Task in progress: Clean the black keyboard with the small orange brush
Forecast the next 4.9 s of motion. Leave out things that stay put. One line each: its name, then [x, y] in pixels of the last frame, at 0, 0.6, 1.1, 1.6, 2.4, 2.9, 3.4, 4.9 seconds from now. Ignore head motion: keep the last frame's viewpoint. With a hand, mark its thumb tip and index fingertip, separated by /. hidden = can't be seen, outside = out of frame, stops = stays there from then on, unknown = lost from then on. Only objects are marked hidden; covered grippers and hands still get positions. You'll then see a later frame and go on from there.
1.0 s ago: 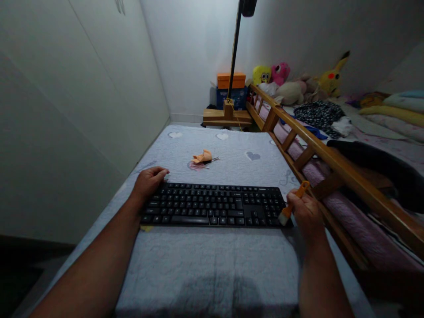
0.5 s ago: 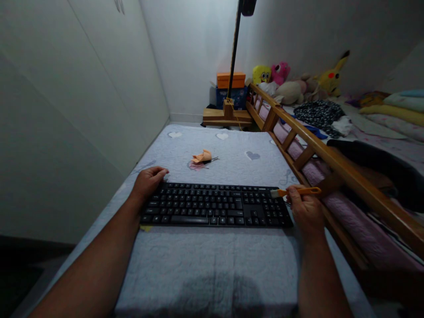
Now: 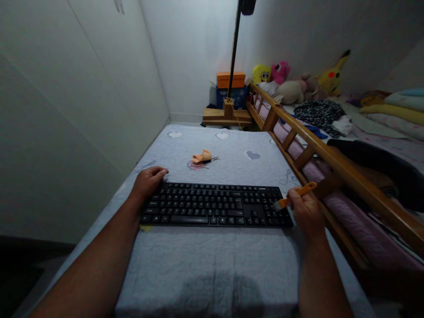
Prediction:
small orange brush: [295, 196] [300, 191] [303, 195] [303, 196] [291, 194] [300, 194] [283, 196] [286, 195]
right hand: [290, 190]/[288, 199] [295, 186]/[290, 191] [298, 189]/[294, 195] [298, 190]/[293, 196] [288, 188]/[284, 196] [295, 188]/[290, 195] [278, 191]/[276, 198] [279, 192]/[278, 195]

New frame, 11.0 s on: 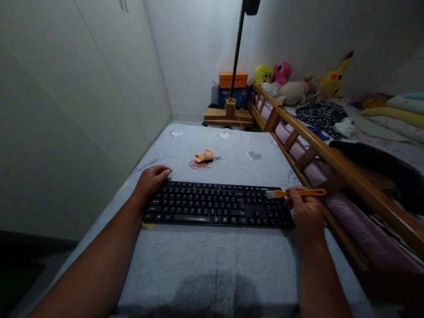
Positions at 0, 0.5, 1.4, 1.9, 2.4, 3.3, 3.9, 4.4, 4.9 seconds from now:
small orange brush: [296, 193] [298, 193] [301, 194] [290, 193] [304, 193] [299, 193] [295, 194] [293, 196] [312, 196]
right hand: [290, 188]/[286, 193] [293, 188]/[289, 192] [295, 189]/[291, 193] [285, 189]/[282, 193] [297, 189]/[292, 192] [294, 190]/[289, 193] [289, 188]/[286, 193] [288, 190]/[285, 195] [305, 192]/[301, 196]

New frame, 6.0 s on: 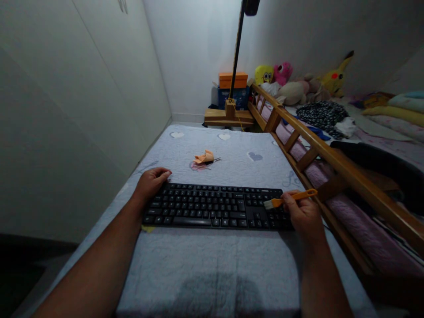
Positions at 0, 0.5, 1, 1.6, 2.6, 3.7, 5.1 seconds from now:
small orange brush: [291, 199] [305, 199] [292, 203] [314, 203] [294, 207] [314, 213] [309, 203]
right hand: [286, 194]/[282, 199] [299, 195]/[296, 199] [287, 197]/[284, 205] [306, 198]/[300, 203] [289, 201]/[285, 208] [307, 206]/[302, 211] [305, 200]/[299, 199]

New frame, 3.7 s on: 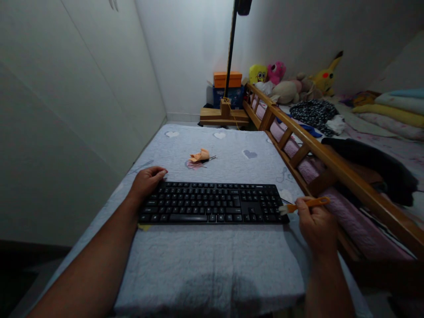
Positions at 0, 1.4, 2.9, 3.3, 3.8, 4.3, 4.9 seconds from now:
small orange brush: [305, 205] [300, 196] [310, 205] [297, 204] [289, 200] [294, 202] [292, 205]
right hand: [298, 199]/[294, 205] [296, 194]/[291, 194] [303, 199]/[298, 205] [294, 198]/[289, 205] [281, 198]/[279, 201] [288, 200]/[284, 200] [285, 202]/[282, 204]

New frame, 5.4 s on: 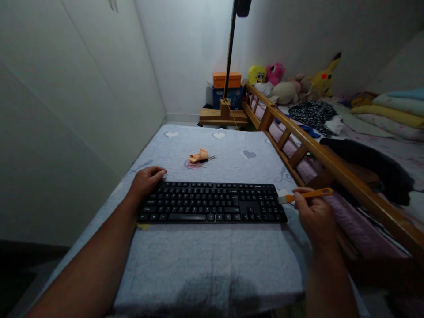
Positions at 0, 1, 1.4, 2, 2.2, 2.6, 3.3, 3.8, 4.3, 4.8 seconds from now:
small orange brush: [305, 195] [291, 191] [283, 190] [297, 192] [284, 191] [286, 192] [292, 192] [287, 193] [298, 194] [280, 193]
right hand: [295, 193]/[291, 194] [282, 188]/[280, 189] [277, 188]/[275, 192] [289, 188]/[286, 191] [275, 188]/[274, 191] [278, 189]/[276, 194] [286, 189]/[282, 191] [281, 190]/[277, 195] [292, 190]/[288, 192] [275, 190]/[272, 192]

